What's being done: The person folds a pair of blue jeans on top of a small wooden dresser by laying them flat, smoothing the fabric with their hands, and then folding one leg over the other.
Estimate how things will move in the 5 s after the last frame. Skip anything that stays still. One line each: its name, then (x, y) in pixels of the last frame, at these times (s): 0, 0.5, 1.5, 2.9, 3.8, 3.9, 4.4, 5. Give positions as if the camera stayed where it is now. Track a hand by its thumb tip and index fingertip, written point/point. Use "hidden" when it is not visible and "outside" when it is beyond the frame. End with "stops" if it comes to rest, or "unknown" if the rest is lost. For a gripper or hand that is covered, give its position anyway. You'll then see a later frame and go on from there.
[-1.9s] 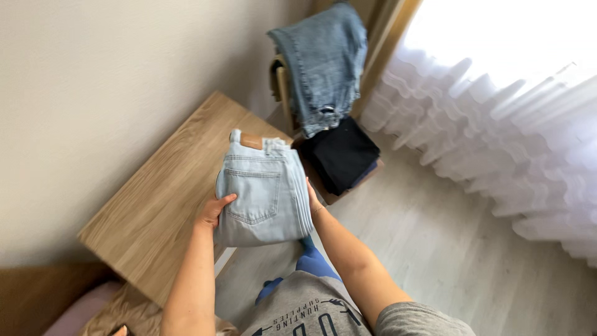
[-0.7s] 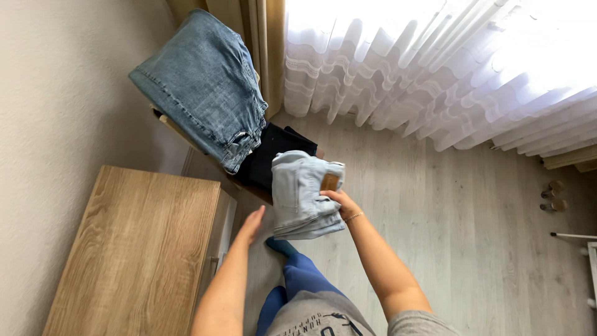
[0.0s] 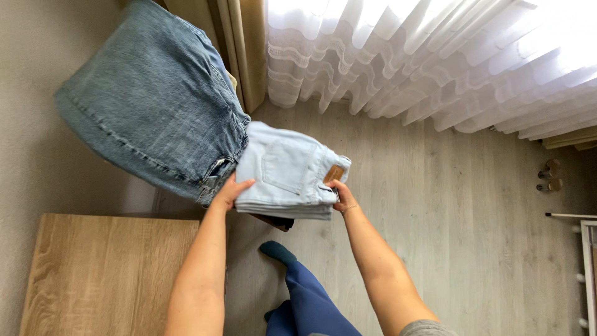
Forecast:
folded light blue jeans with brown patch: (287, 172) (276, 167) (275, 166) (275, 239) stops
left hand: (260, 181)/(248, 168) (244, 174)/(226, 171) (263, 167)/(252, 156) (211, 197)/(207, 178) (198, 263)/(185, 247) (192, 263)/(180, 243) (165, 255)/(150, 232) (156, 240)/(145, 222)
right hand: (326, 185)/(323, 182) (299, 189)/(302, 187) (269, 186)/(276, 164) (236, 198)/(226, 170) (212, 266)/(193, 245) (205, 269)/(188, 246) (217, 215)/(207, 201) (205, 220)/(193, 208)

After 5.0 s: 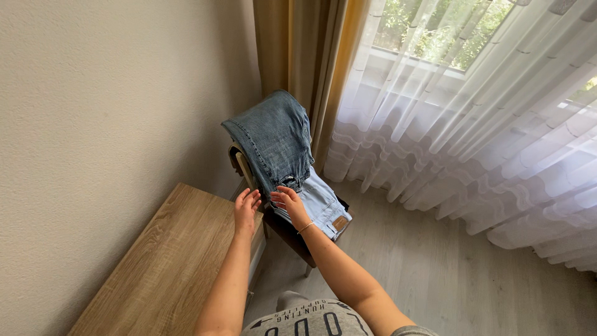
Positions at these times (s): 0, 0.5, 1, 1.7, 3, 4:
darker blue jeans: (272, 140) (268, 145) (265, 145) (261, 132) (257, 112) (129, 247)
left hand: (251, 198)/(248, 188) (267, 187)/(259, 188) (271, 190)/(263, 195) (251, 158)/(259, 163) (202, 153)/(190, 139) outside
right hand: (282, 193)/(278, 186) (276, 202)/(271, 194) (271, 210)/(280, 193) (295, 159)/(296, 141) (331, 94)/(339, 89) (212, 133)/(214, 125)

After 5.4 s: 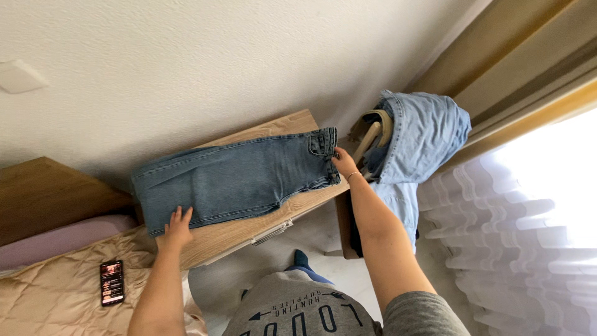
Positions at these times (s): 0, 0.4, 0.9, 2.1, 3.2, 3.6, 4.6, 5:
left hand: (187, 234)/(191, 206) (197, 217)/(196, 205) (287, 197)/(290, 182) (287, 189)/(288, 186) (286, 193)/(289, 190) (289, 188)/(290, 184) (286, 190)/(288, 184) (285, 192)/(289, 184)
right hand: (331, 159)/(335, 147) (337, 180)/(335, 174) (307, 189)/(307, 188) (303, 187)/(306, 187) (322, 182)/(334, 181) (317, 156)/(321, 153) (306, 185)/(303, 184) (302, 186)/(307, 183)

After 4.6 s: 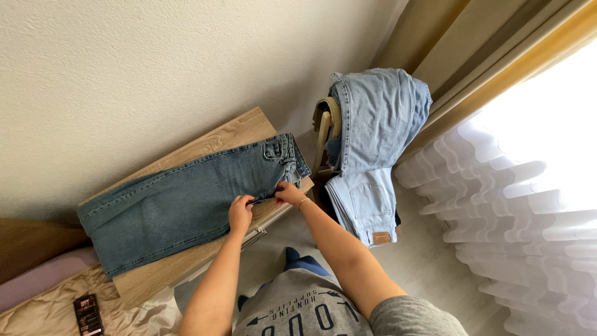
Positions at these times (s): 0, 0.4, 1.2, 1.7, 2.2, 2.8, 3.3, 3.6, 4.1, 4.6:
darker blue jeans: (191, 203) (190, 203) (192, 205) (189, 202) (189, 198) (186, 199) (186, 201) (185, 202) (173, 209) (173, 206)
left hand: (252, 205)/(253, 199) (253, 206)/(256, 197) (261, 201)/(260, 198) (271, 186)/(271, 181) (289, 168)/(288, 170) (289, 169)/(290, 166) (281, 172)/(279, 167) (272, 158)/(268, 160) (266, 162)/(263, 159) (265, 161)/(254, 173)
right hand: (274, 195)/(272, 194) (270, 197)/(277, 192) (284, 190)/(290, 189) (286, 188)/(289, 187) (288, 188)/(291, 187) (287, 185)/(289, 183) (296, 181)/(295, 176) (289, 177)/(290, 173) (268, 174)/(267, 171) (268, 175)/(268, 172)

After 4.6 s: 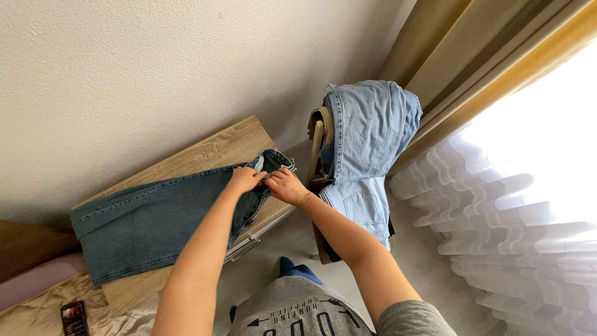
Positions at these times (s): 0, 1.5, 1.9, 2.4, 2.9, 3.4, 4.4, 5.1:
darker blue jeans: (173, 217) (170, 224) (171, 224) (169, 227) stops
left hand: (267, 173)/(255, 185) (264, 186)/(257, 179) (261, 183)/(259, 179) (262, 186)/(261, 183) (264, 185)/(263, 187) (262, 180)/(245, 172) (262, 186)/(259, 181) (257, 186)/(253, 179)

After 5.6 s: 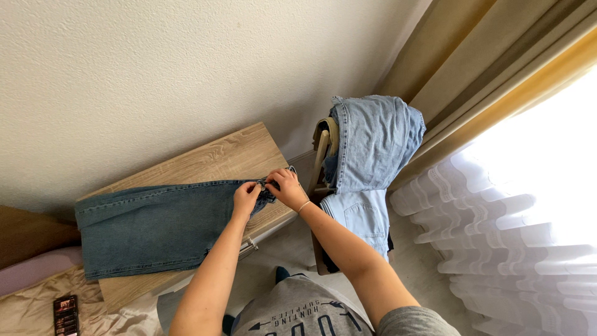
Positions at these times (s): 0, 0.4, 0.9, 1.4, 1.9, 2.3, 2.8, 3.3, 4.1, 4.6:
darker blue jeans: (173, 226) (173, 226) (174, 224) (173, 225) (171, 226) (172, 226) (173, 227) (175, 226) (178, 220) (190, 224)
left hand: (260, 185)/(258, 183) (266, 188)/(261, 185) (266, 186)/(261, 181) (266, 187)/(266, 181) (264, 189)/(264, 183) (263, 185)/(261, 180) (260, 184)/(258, 181) (260, 183)/(258, 181) (264, 182)/(256, 175) (263, 201)/(265, 191)
right hand: (266, 186)/(270, 183) (267, 189)/(270, 184) (268, 182)/(271, 177) (268, 181)/(268, 177) (268, 187)/(266, 183) (270, 188)/(267, 181) (265, 184)/(267, 181) (273, 189)/(273, 170) (275, 175)/(292, 162) (258, 193)/(271, 194)

